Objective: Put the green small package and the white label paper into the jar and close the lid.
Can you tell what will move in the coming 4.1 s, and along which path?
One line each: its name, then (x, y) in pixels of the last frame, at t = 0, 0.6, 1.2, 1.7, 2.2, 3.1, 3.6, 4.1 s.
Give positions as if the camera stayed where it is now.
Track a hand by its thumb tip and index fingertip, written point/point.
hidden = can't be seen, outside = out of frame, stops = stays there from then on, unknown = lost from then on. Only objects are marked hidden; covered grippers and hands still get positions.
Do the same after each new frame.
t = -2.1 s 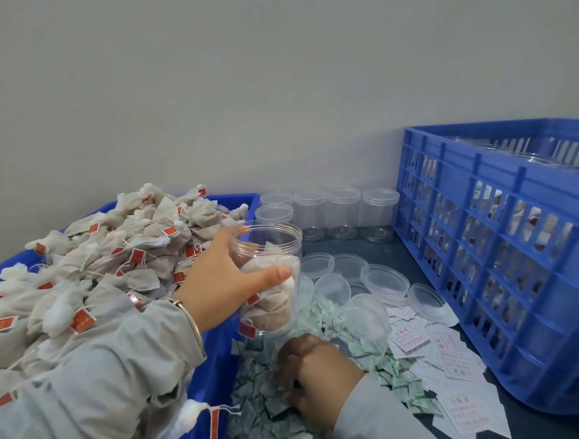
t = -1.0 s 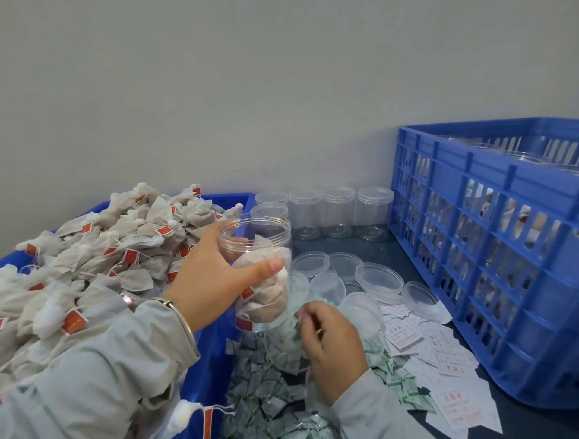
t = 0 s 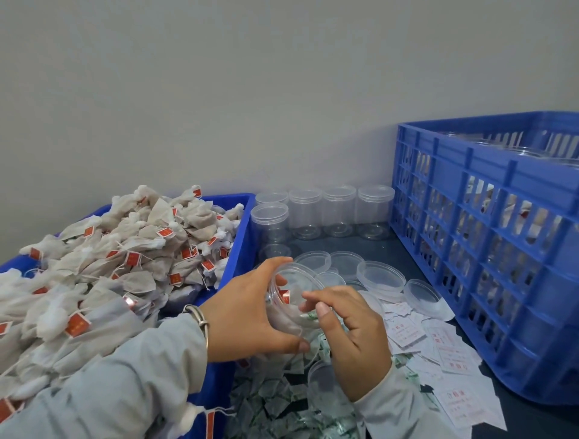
white paper label: (466, 403) hidden hidden hidden (436, 361) (448, 320) (281, 303) (287, 331)
right hand: (320, 298)/(300, 291) (378, 336)/(382, 303) (407, 362)/(400, 344) (416, 351)/(419, 316) (409, 361)/(417, 329) (453, 325)/(450, 310) (308, 313)/(293, 298) (290, 344)/(289, 330)

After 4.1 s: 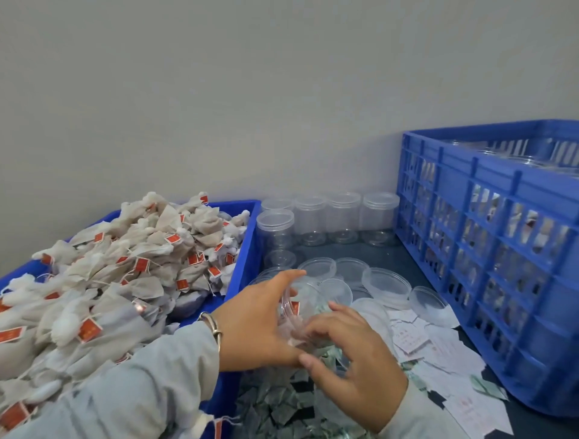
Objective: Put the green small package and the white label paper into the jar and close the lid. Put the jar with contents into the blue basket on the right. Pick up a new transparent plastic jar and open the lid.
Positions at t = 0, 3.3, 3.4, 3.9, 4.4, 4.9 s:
clear plastic jar: (277, 239) (277, 239) (277, 239) (277, 239) (277, 239) (289, 219)
clear plastic lid: (276, 218) (276, 218) (276, 218) (276, 218) (276, 218) (291, 193)
left hand: (317, 359)/(312, 263) (313, 326)/(325, 311) (311, 323)/(325, 313) (275, 324)/(310, 357) (294, 322)/(297, 326) (294, 310)/(315, 279)
right hand: (299, 352)/(297, 337) outside outside (310, 203)/(308, 201) (266, 235)/(285, 216) (276, 210)/(314, 175)

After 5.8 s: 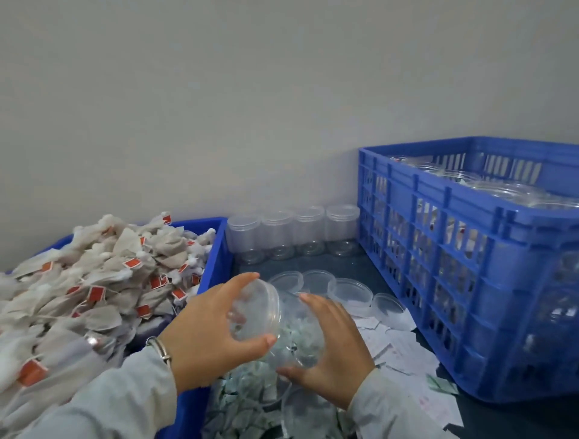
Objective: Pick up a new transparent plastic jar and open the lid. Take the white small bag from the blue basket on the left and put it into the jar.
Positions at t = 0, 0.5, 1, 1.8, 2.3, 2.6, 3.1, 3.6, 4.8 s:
clear plastic jar: (289, 328) (293, 327) (292, 323) (311, 302) (334, 288) (333, 286) (297, 307) (250, 346) (257, 337)
clear plastic lid: (254, 314) (262, 317) (257, 321) (255, 310) (244, 291) (258, 314) hidden hidden hidden
left hand: (273, 344)/(270, 269) (283, 358)/(272, 276) (268, 310)/(250, 293) (269, 331)/(254, 283) (232, 304)/(210, 247) (174, 280)/(167, 240) (130, 306)/(142, 281) (118, 316)/(112, 310) (186, 245)/(202, 247)
right hand: (273, 369)/(294, 292) (275, 352)/(309, 298) (284, 341)/(312, 292) (308, 324)/(336, 277) (317, 321)/(360, 272) (314, 322)/(357, 272) (257, 359)/(297, 294) (221, 415)/(261, 326) (237, 393)/(270, 315)

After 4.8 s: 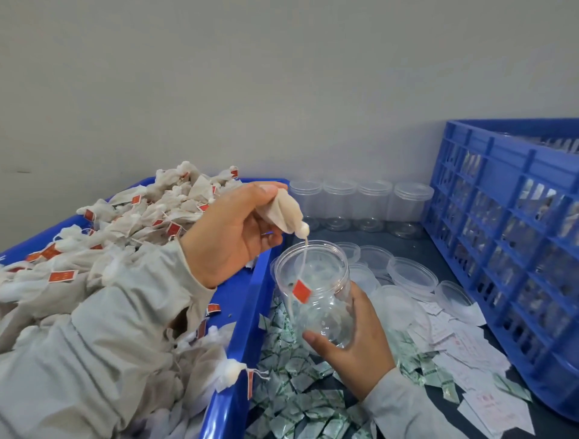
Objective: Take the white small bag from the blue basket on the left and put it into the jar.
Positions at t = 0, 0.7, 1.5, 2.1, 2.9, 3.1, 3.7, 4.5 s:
white tea bag with red tag: (283, 212) (317, 321) (318, 320) (317, 320) (313, 324) stops
white tea bag with red tag: hidden hidden hidden (224, 198) (311, 296) stops
left hand: (277, 188)/(293, 192) (182, 232)/(162, 206) (186, 246)/(167, 234) (229, 182)/(224, 192) (276, 222)/(278, 204) (206, 228)/(193, 217) (180, 266)/(166, 251) (264, 203)/(267, 192)
right hand: (301, 338)/(334, 277) (298, 340)/(332, 278) (299, 339)/(334, 276) (298, 339)/(331, 278) (299, 347)/(325, 281) (297, 349)/(326, 283) (294, 342)/(327, 280) (295, 341)/(327, 277)

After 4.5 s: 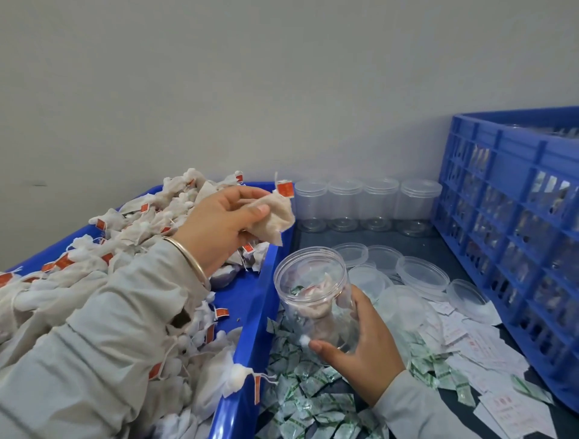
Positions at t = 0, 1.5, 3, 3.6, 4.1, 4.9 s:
clear plastic jar: (317, 300) (329, 266) (309, 297) stops
white tea bag with red tag: (271, 216) (334, 286) (318, 320) (319, 323) stops
white tea bag with red tag: hidden hidden (318, 259) (326, 283) stops
left hand: (267, 207)/(269, 195) (196, 274)/(178, 256) (286, 252)/(316, 221) unknown
right hand: (302, 344)/(334, 279) (302, 311)/(336, 266) (286, 338)/(316, 289) (287, 339)/(317, 294) (287, 345)/(316, 294) (285, 345)/(313, 296)

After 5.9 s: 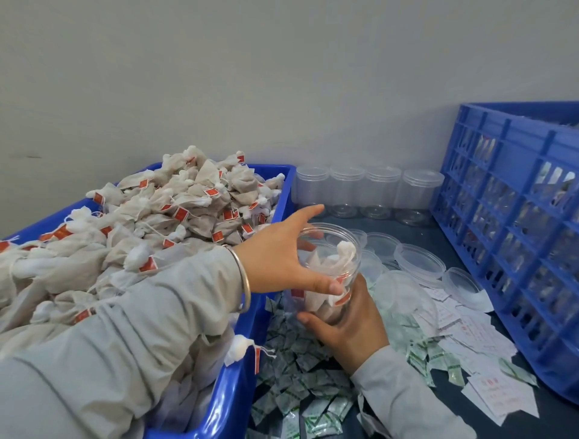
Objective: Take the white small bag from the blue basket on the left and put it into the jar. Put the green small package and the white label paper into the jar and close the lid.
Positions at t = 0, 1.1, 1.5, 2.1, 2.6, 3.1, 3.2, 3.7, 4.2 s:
clear plastic jar: (326, 272) (310, 244) (306, 233) (324, 275) (325, 272) (325, 278) stops
white tea bag with red tag: (339, 262) (320, 227) (314, 209) (328, 241) (340, 269) stops
small green packet: hidden hidden (352, 269) (338, 275) hidden hidden hidden hidden hidden
left hand: (343, 294)/(330, 203) (339, 243)/(294, 174) (318, 217)/(275, 168) (344, 299)/(334, 223) stops
right hand: (298, 320)/(326, 272) (298, 342)/(296, 334) (353, 272)/(347, 263) (356, 264)/(347, 252) (440, 242)/(429, 228) (445, 337)/(451, 312) (445, 336)/(448, 312) (466, 328)/(461, 332) (460, 331)/(458, 318)

